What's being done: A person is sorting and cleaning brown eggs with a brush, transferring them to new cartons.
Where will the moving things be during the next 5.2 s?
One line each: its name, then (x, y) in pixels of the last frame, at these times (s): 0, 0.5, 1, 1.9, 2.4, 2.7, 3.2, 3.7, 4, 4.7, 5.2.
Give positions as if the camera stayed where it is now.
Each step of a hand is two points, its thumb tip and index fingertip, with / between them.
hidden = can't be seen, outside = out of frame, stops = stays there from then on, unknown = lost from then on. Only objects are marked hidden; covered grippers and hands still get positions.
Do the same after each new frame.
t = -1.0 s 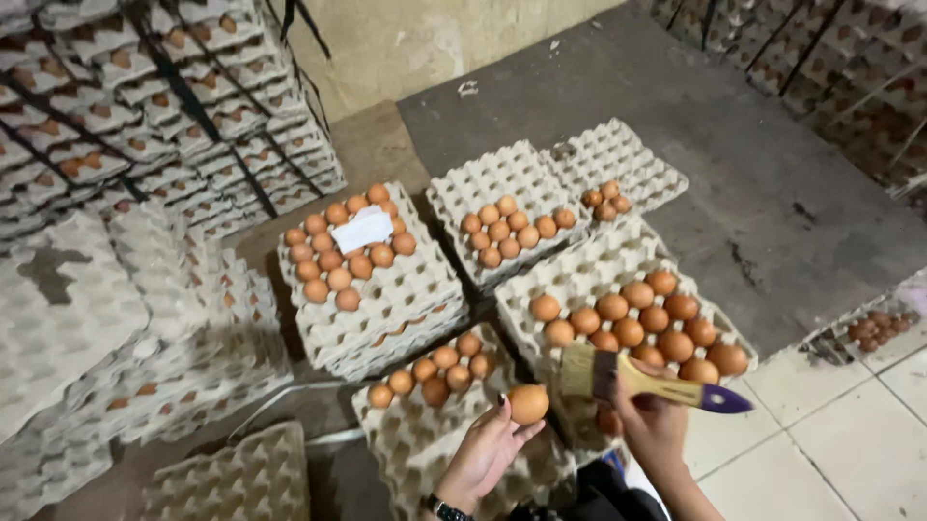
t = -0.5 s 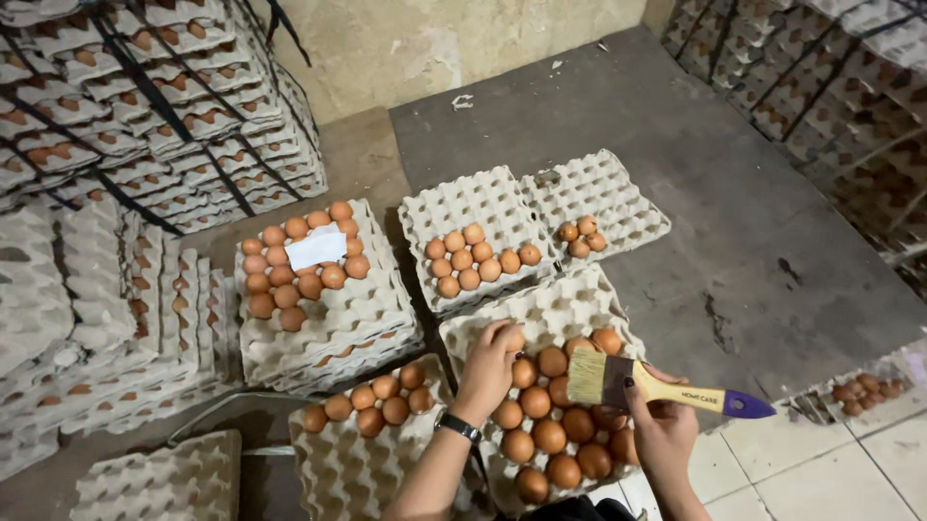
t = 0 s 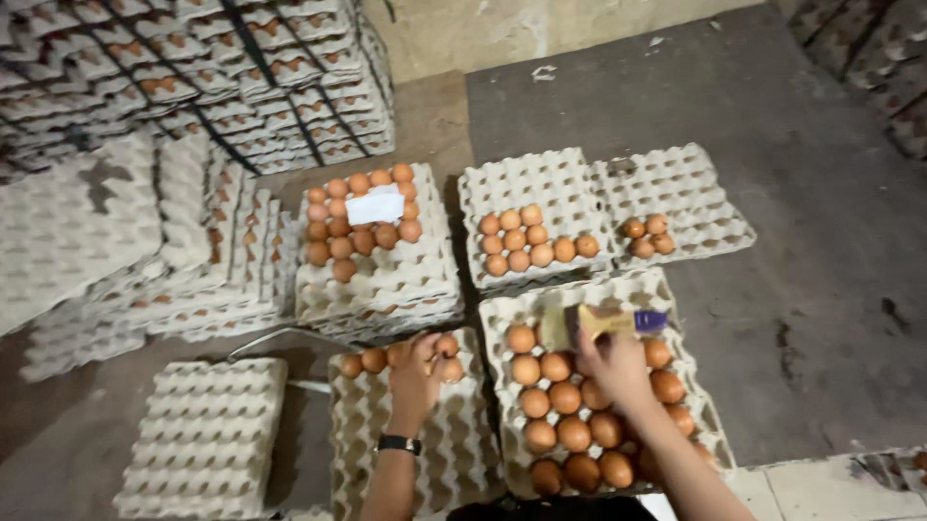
paintbrush with purple-tipped handle: (605, 323) (570, 346) (569, 419) (472, 442) (539, 446) (562, 444) (737, 424) (635, 320) (617, 289) (635, 362) (563, 436)
brown egg: (350, 365) (352, 365) (344, 360) (371, 445) (434, 435) (467, 428) (575, 324) (572, 329) stops
left hand: (444, 359)/(438, 333) (355, 380)/(349, 357) (339, 372)/(346, 350) (376, 467)/(379, 425) (411, 439)/(446, 434) (455, 424)/(489, 424) (567, 336)/(581, 310) (470, 347)/(473, 337) (372, 406)/(371, 396) (379, 387)/(374, 355) (358, 377)/(364, 352)
right hand: (583, 323)/(597, 317) (540, 345)/(565, 361) (533, 410)/(548, 389) (445, 449)/(451, 424) (502, 440)/(512, 415) (533, 449)/(546, 419) (700, 409)/(712, 392) (604, 319)/(623, 318) (592, 304)/(619, 320) (601, 357)/(615, 347) (529, 431)/(544, 411)

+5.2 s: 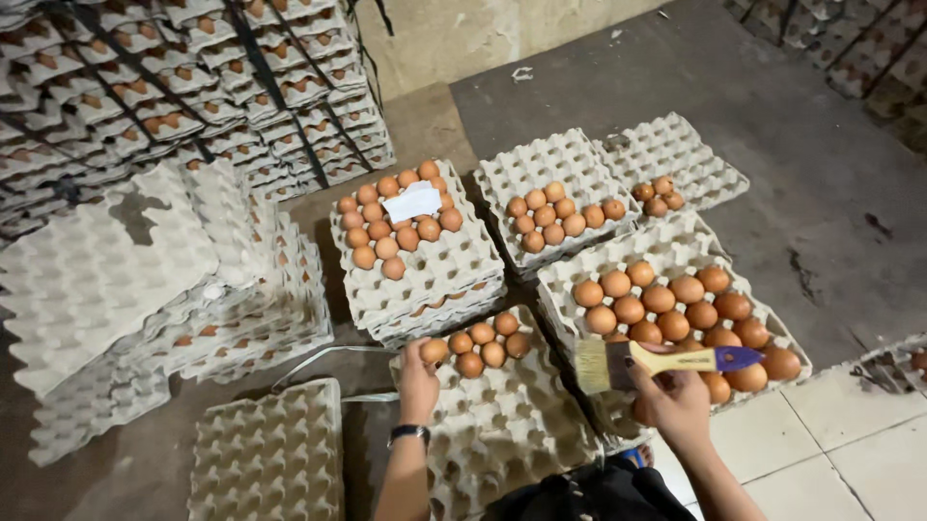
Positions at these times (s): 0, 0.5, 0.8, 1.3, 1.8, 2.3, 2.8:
paintbrush with purple-tipped handle: (666, 362) (587, 363) (647, 358) (698, 364) (880, 314) (818, 291) (740, 311)
brown egg: (433, 350) (482, 359) (521, 366) (600, 310) (670, 261) stops
left hand: (428, 369)/(431, 342) (497, 395)/(498, 372) (527, 387)/(511, 352) (581, 354)/(595, 346) (666, 275)/(677, 250) (581, 308)/(595, 279) (465, 361)/(453, 382)
right hand: (633, 365)/(639, 346) (564, 371)/(563, 345) (612, 362)/(611, 338) (671, 365)/(670, 341) (832, 310)/(848, 297) (781, 295)/(782, 277) (711, 321)/(711, 297)

